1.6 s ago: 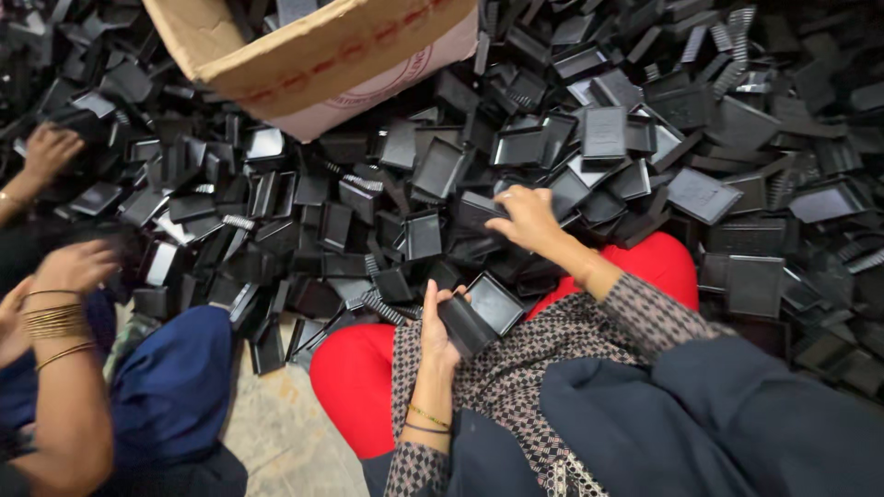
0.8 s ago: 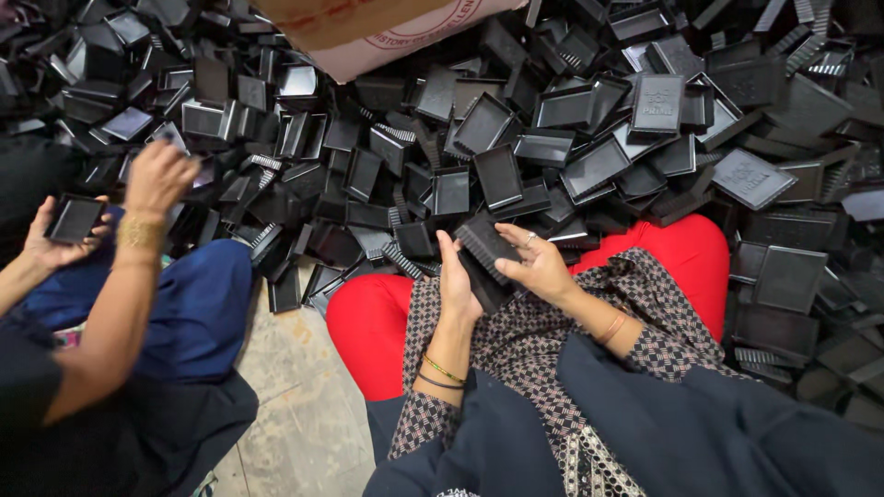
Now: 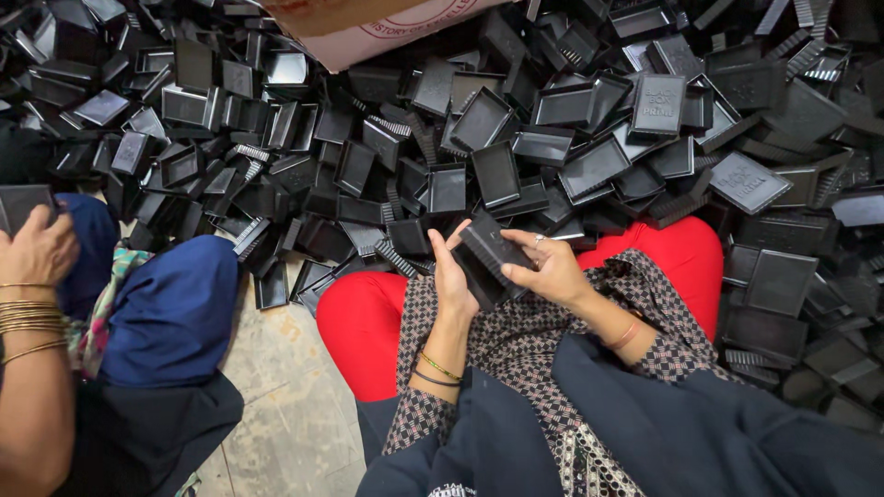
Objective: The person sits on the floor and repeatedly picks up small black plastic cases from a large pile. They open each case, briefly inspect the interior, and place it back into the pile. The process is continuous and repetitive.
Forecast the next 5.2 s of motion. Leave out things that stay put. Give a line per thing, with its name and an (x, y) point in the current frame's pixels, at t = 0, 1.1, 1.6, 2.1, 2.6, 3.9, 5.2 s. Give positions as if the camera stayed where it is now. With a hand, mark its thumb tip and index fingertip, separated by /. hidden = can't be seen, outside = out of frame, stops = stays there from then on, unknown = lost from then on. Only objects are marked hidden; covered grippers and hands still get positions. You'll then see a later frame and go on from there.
black plastic case tray: hidden (466, 278) (442, 262) (403, 256) (446, 258) hidden hidden
black ribbed case lid: hidden hidden hidden (465, 182) (458, 243) hidden hidden
left hand: (432, 234)/(472, 220) (337, 268)/(353, 250) (417, 253)/(418, 246) (362, 267)/(374, 235) (395, 236)/(439, 215) (315, 343)/(330, 340) (477, 177)/(437, 149)
right hand: (504, 273)/(499, 235) (437, 77)/(438, 53) (450, 297)/(444, 286) (470, 205)/(476, 189) (471, 280)/(469, 230) (418, 124)/(416, 101) (476, 157)/(468, 132)

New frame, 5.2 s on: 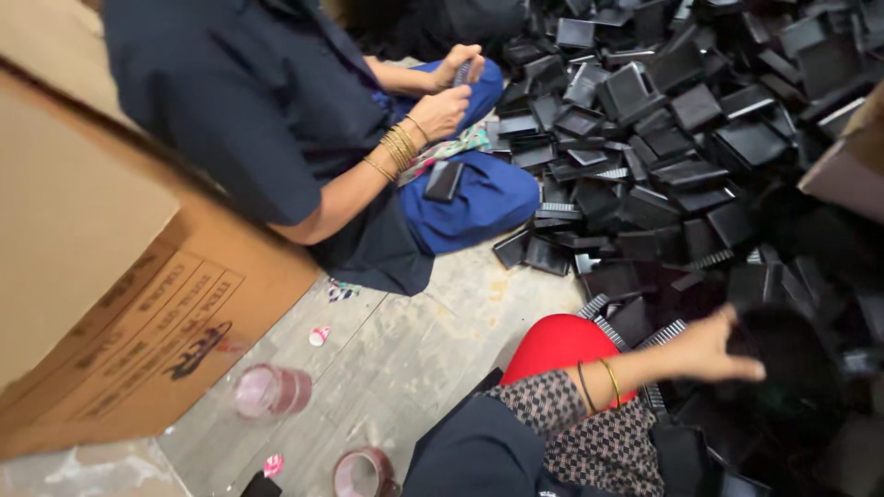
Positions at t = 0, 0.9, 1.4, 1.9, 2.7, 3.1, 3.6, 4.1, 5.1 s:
black plastic case tray: (780, 352) (882, 404) (708, 358) (658, 377) (663, 403) (673, 426) (694, 418) (693, 431) hidden
black ribbed case lid: hidden hidden hidden hidden (831, 406) (759, 417) (711, 420) (709, 433) hidden
left hand: (760, 373)/(752, 307) outside/(878, 377) (695, 315)/(719, 332) (655, 308)/(691, 331) (707, 365)/(716, 370) (742, 412)/(748, 409) (702, 348)/(735, 363) (720, 375)/(735, 398) (491, 298)/(494, 304)
right hand: (799, 370)/(821, 344) (866, 402)/outside (704, 400)/(725, 368) unknown

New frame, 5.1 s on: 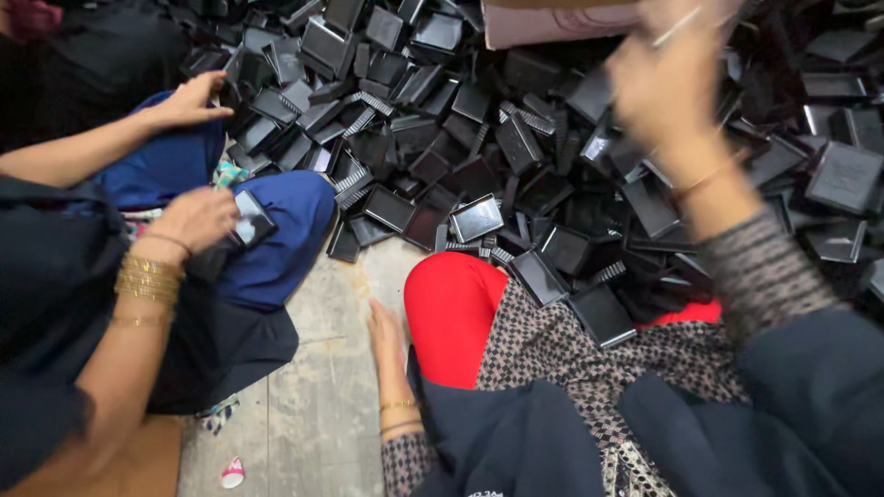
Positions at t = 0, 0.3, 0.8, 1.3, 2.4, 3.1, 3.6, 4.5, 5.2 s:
shiny black case tray: (477, 218) (477, 218) (488, 196) (538, 138) hidden hidden hidden hidden hidden
black plastic case lid: hidden hidden hidden (653, 160) (775, 317) (545, 267) (535, 269) hidden hidden
black plastic case tray: (539, 277) (539, 277) (539, 277) (539, 277) (533, 283) (562, 272) (559, 286) hidden hidden
left hand: (369, 293)/(377, 295) (418, 290)/(436, 295) (452, 287)/(445, 276) (518, 162)/(503, 157) (501, 265)/(467, 256) (472, 236)/(497, 213) (483, 234)/(514, 228) (437, 173)/(445, 169) (260, 171)/(295, 168)
right hand: (614, 59)/(620, 31) (478, 261)/(450, 237) (507, 246)/(500, 221) (672, 180)/(691, 167) (745, 339)/(802, 301) (540, 288)/(556, 249) (534, 308)/(544, 262) outside (464, 89)/(437, 63)

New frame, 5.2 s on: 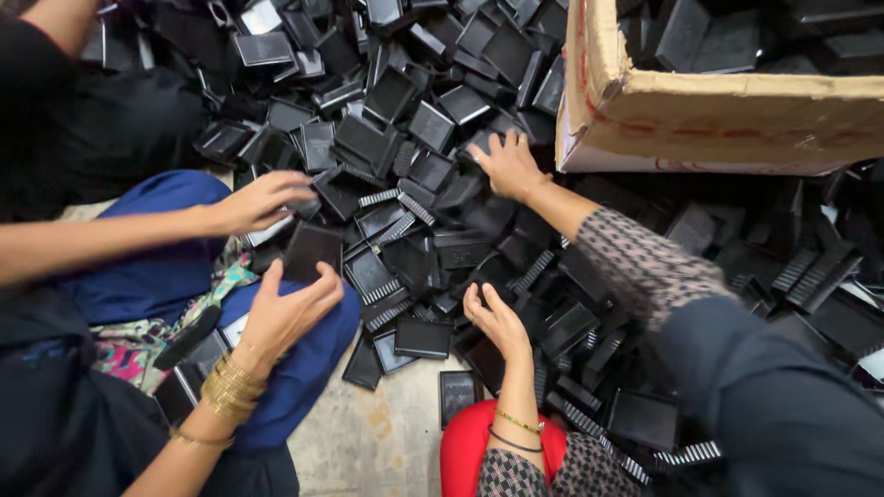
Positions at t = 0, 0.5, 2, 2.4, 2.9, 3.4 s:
black plastic case half: (489, 142) (759, 272) hidden hidden hidden hidden
black plastic case half: hidden hidden (574, 223) (608, 280) (609, 297) hidden
black plastic case half: hidden hidden hidden hidden (521, 198) (667, 271)
left hand: (269, 261)/(310, 260) (234, 287)/(285, 282) (461, 254)/(462, 238) (563, 277)/(556, 260) (536, 270)/(517, 261) (734, 351)/(713, 297)
right hand: (495, 176)/(469, 148) (764, 321)/(759, 265) (625, 280)/(605, 248) (633, 285)/(629, 251) (527, 223)/(527, 187) (716, 310)/(708, 287)

